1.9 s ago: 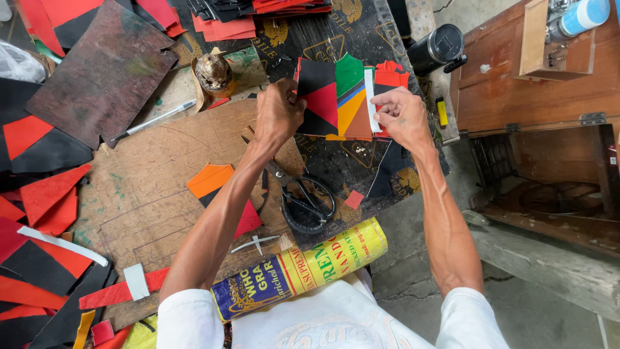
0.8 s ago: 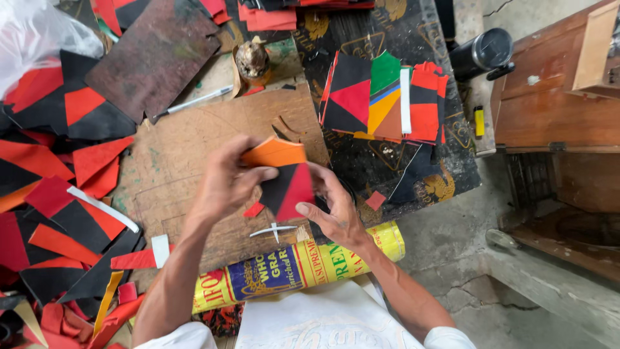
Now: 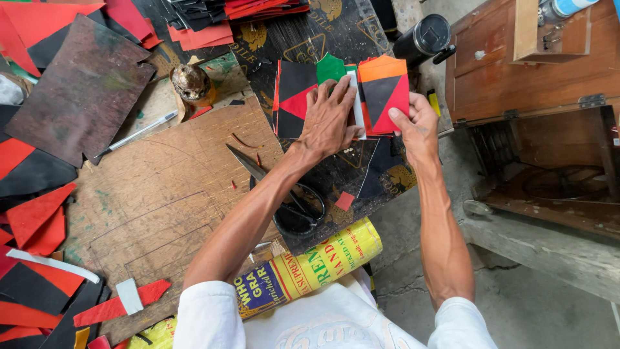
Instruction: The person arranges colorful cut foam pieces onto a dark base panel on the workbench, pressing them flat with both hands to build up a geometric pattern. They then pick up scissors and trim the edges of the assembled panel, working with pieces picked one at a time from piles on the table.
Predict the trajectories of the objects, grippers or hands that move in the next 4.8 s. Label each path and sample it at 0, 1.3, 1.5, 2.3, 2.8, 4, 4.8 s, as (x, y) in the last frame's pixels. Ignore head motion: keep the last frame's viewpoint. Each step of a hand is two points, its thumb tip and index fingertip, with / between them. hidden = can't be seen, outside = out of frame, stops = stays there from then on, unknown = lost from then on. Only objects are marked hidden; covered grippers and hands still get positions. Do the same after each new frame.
left hand: (357, 135)/(351, 88) (349, 141)/(355, 128) (350, 139)/(356, 131) (357, 138)/(352, 129) (354, 142)/(352, 116) (354, 140)/(351, 98) (290, 127)/(282, 110)
right hand: (392, 110)/(397, 96) (371, 148)/(383, 110) (368, 142)/(382, 109) (366, 121)/(360, 101) (359, 126)/(359, 94) (362, 137)/(358, 112) (359, 133)/(353, 78)

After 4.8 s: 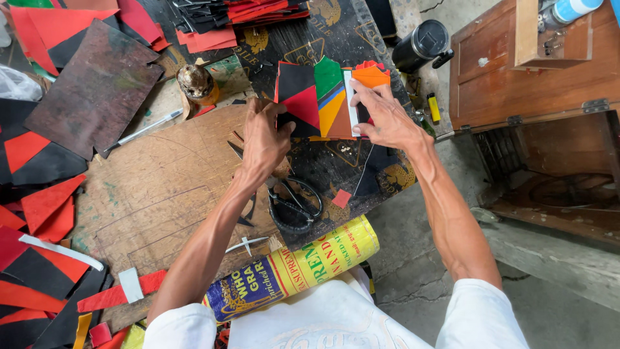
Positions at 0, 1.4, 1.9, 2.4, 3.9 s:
left hand: (291, 127)/(283, 111) (293, 121)/(289, 102) (205, 160)/(201, 149) (114, 113)/(61, 65) (163, 268)/(147, 258)
right hand: (358, 134)/(352, 81) (363, 137)/(358, 87) (380, 112)/(383, 113) (239, 206)/(227, 192) (252, 213)/(237, 185)

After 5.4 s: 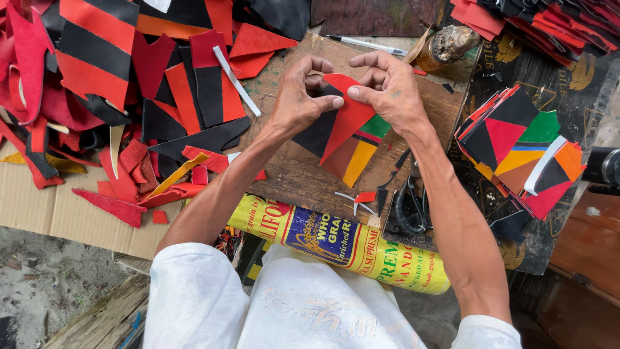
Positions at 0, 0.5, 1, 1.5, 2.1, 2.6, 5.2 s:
black, red, green and yellow patchwork panel: (341, 128) (343, 133) (339, 139) (333, 143) (332, 145) (330, 144) (323, 117)
dark brown rectangular template: (376, 14) (376, 14) (376, 14) (376, 14) (376, 14) (376, 14) (349, 36)
left hand: (341, 103)/(330, 70) (342, 109)/(327, 82) (339, 117)/(337, 85) (337, 116)/(328, 84) (338, 110)/(328, 87) (322, 112)/(314, 80) (285, 14)/(275, 10)
right hand: (350, 92)/(354, 63) (351, 97)/(370, 76) (349, 104)/(365, 81) (348, 108)/(363, 95) (347, 118)/(353, 97) (336, 114)/(337, 80) (386, 161)/(393, 141)

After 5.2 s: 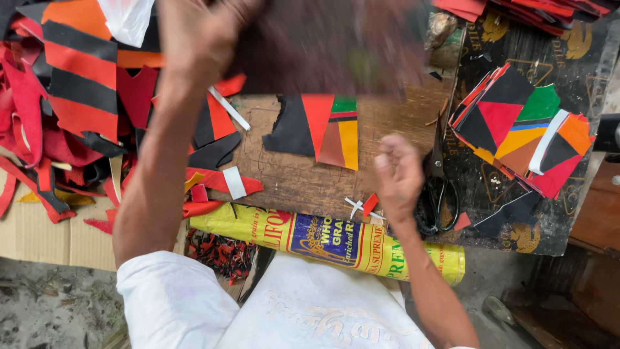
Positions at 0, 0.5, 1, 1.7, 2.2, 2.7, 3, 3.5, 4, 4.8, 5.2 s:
dark brown rectangular template: (325, 41) (358, 112) (351, 125) (347, 124) (347, 123) (347, 123) (347, 123) (345, 124) (344, 123) (337, 120) (338, 118)
left hand: (261, 27)/(251, 24) (321, 82)/(313, 62) (285, 108)/(278, 81) (285, 112)/(281, 85) (279, 99)/(280, 83) (290, 113)/(284, 87) (291, 111)/(285, 87) (290, 112)/(279, 79) (287, 95)/(280, 76) (290, 87)/(280, 69) (294, 87)/(281, 66)
right hand: (383, 157)/(388, 136) (421, 142)/(428, 115) (394, 144)/(413, 123) (388, 143)/(406, 132) (389, 142)/(411, 127) (388, 143)/(411, 128) (386, 143)/(411, 127) (383, 146)/(400, 123) (382, 146)/(391, 130) (380, 144)/(389, 126) (327, 135)/(327, 111)

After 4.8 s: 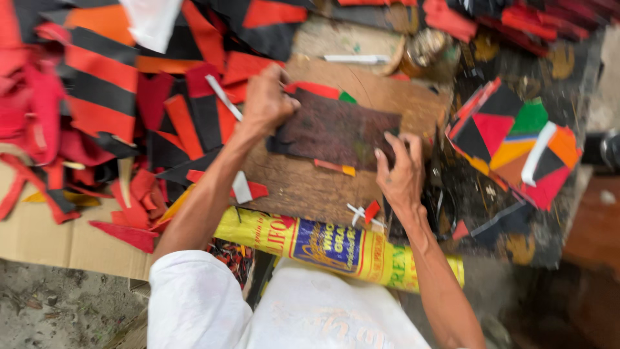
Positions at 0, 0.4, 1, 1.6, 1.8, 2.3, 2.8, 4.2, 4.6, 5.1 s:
black piece with red diagonal stripe: (270, 15) (270, 15) (279, 10) (418, 123) (416, 135) (468, 132) (406, 129) (400, 127) stops
left hand: (294, 99)/(285, 82) (298, 99)/(286, 79) (264, 16)/(260, 8) (354, 141)/(368, 99) (347, 144)/(365, 106) (343, 142)/(363, 107) (348, 145)/(364, 106) (346, 146)/(350, 120) stops
right hand: (379, 155)/(389, 137) (329, 145)/(330, 122) (324, 150)/(337, 121) (427, 143)/(441, 123) (426, 157)/(441, 137) (465, 162)/(488, 143) (402, 161)/(412, 138) (397, 168)/(403, 142) stops

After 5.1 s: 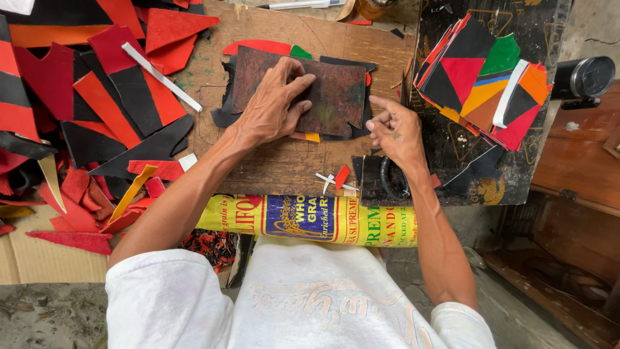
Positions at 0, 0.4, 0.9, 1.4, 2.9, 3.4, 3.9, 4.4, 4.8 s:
left hand: (308, 108)/(311, 77) (306, 108)/(310, 79) (308, 110)/(312, 81) (308, 110)/(310, 78) (307, 109)/(309, 79) (225, 61)/(232, 47) (242, 84)/(235, 81) (252, 52)/(247, 30) (176, 72)/(191, 66)
right hand: (369, 124)/(371, 98) (369, 123)/(371, 98) (370, 122)/(371, 99) (369, 123)/(370, 100) (341, 130)/(346, 101) (339, 129)/(325, 86) (322, 128)/(316, 88) (324, 123)/(319, 80) (326, 123)/(320, 82)

